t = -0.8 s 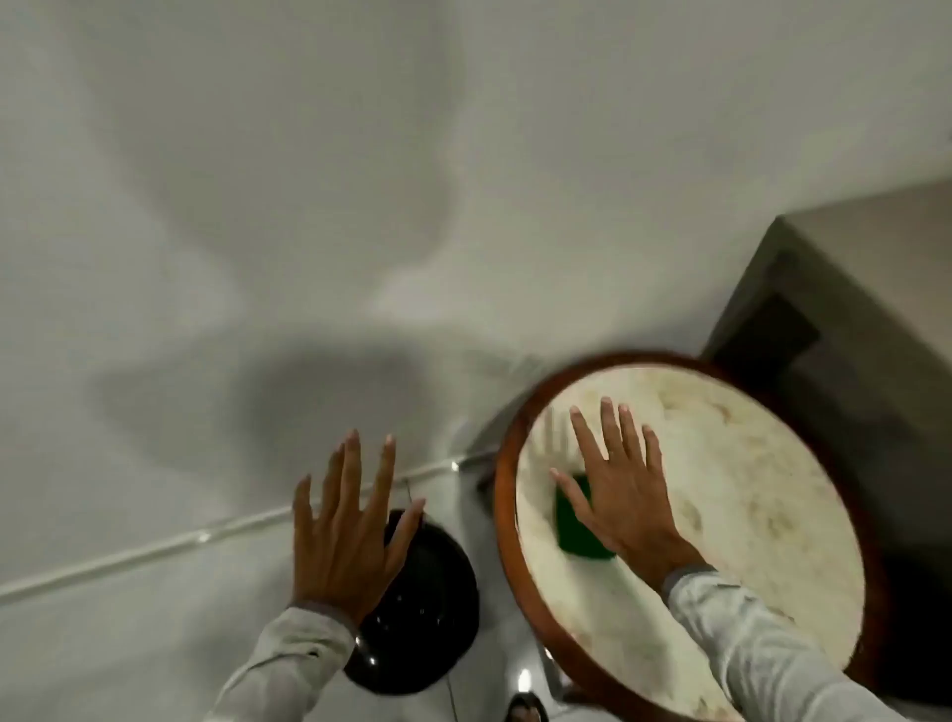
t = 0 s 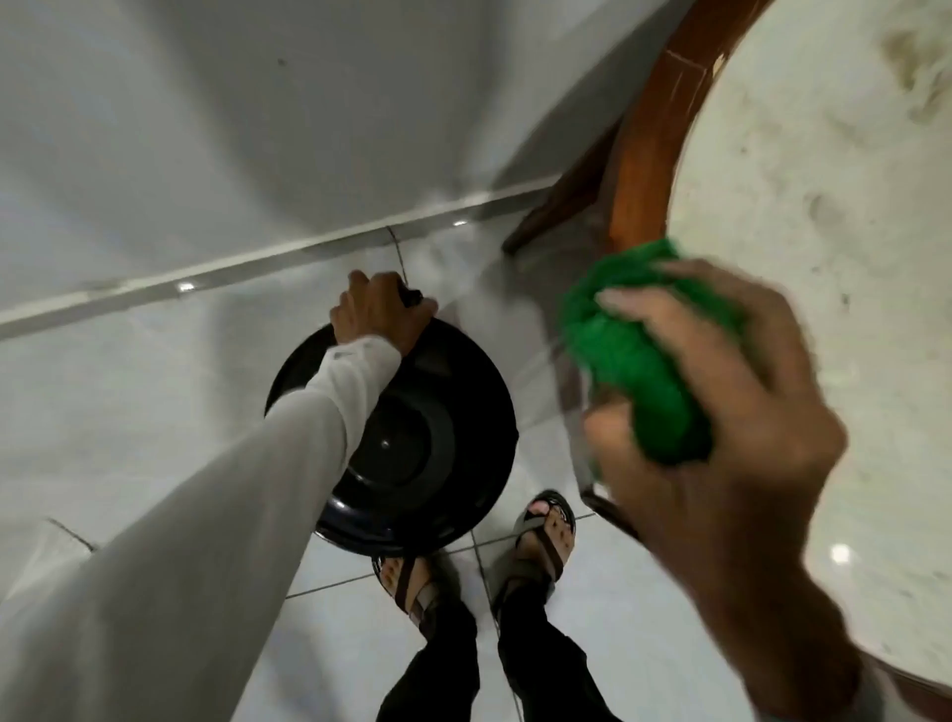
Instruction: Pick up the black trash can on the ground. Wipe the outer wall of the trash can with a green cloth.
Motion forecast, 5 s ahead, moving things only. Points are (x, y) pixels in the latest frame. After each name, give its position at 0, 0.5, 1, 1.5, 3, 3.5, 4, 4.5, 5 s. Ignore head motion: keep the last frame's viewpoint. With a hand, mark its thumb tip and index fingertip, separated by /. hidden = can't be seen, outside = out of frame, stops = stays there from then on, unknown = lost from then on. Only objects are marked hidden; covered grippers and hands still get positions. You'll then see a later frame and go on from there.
black trash can: (394, 435) (319, 515) (312, 527) (320, 516) hidden hidden hidden (333, 536) (348, 557)
green cloth: (652, 345) (373, 528) (361, 420) (350, 405) hidden hidden hidden (459, 395) (440, 479)
left hand: (429, 299)/(400, 298) (259, 505)/(256, 511) (238, 525)/(257, 533) (232, 484)/(245, 494) unknown
right hand: (631, 374)/(628, 303) (351, 540)/(323, 496) (343, 429)/(341, 411) (329, 409)/(328, 399) unknown

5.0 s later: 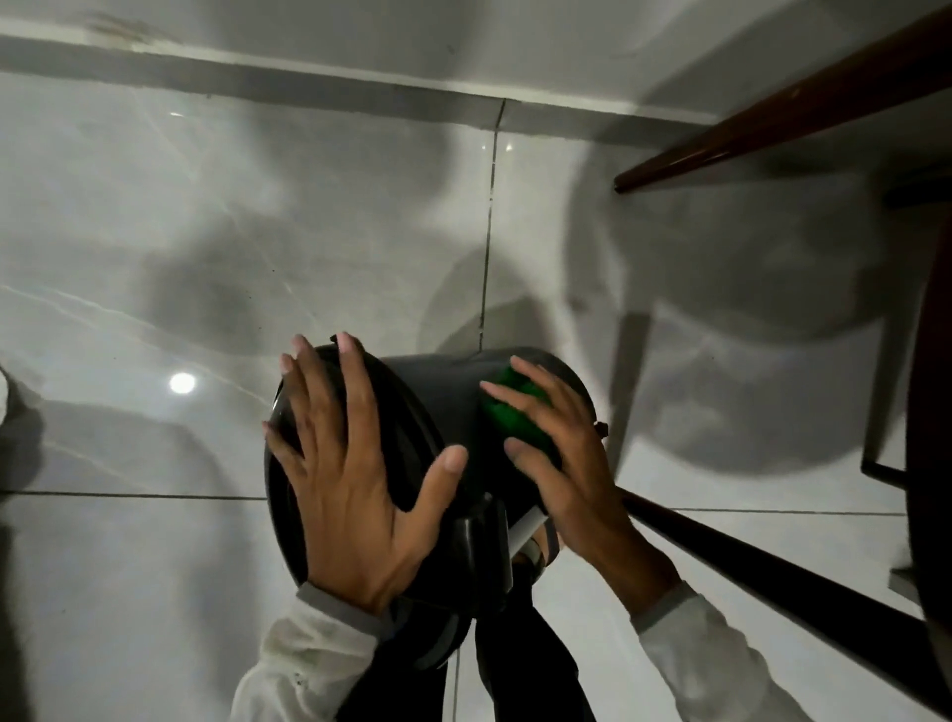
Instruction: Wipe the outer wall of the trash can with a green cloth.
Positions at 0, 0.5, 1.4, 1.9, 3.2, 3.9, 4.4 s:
black trash can: (431, 469) (443, 487) (439, 519) (442, 516) (459, 500) (458, 485) (471, 499)
green cloth: (516, 412) (476, 421) (449, 430) (463, 438) (536, 458) (520, 455) (572, 389)
left hand: (463, 437)/(349, 336) (450, 454)/(409, 375) (445, 562)/(399, 452) (459, 521)/(407, 422) (404, 461)/(382, 396) (426, 431)/(400, 370) (453, 470)/(428, 397)
right hand: (500, 442)/(483, 383) (450, 455)/(435, 385) (424, 421)/(410, 400) (445, 432)/(421, 403) (547, 492)/(511, 478) (519, 492)/(523, 469) (574, 373)/(570, 371)

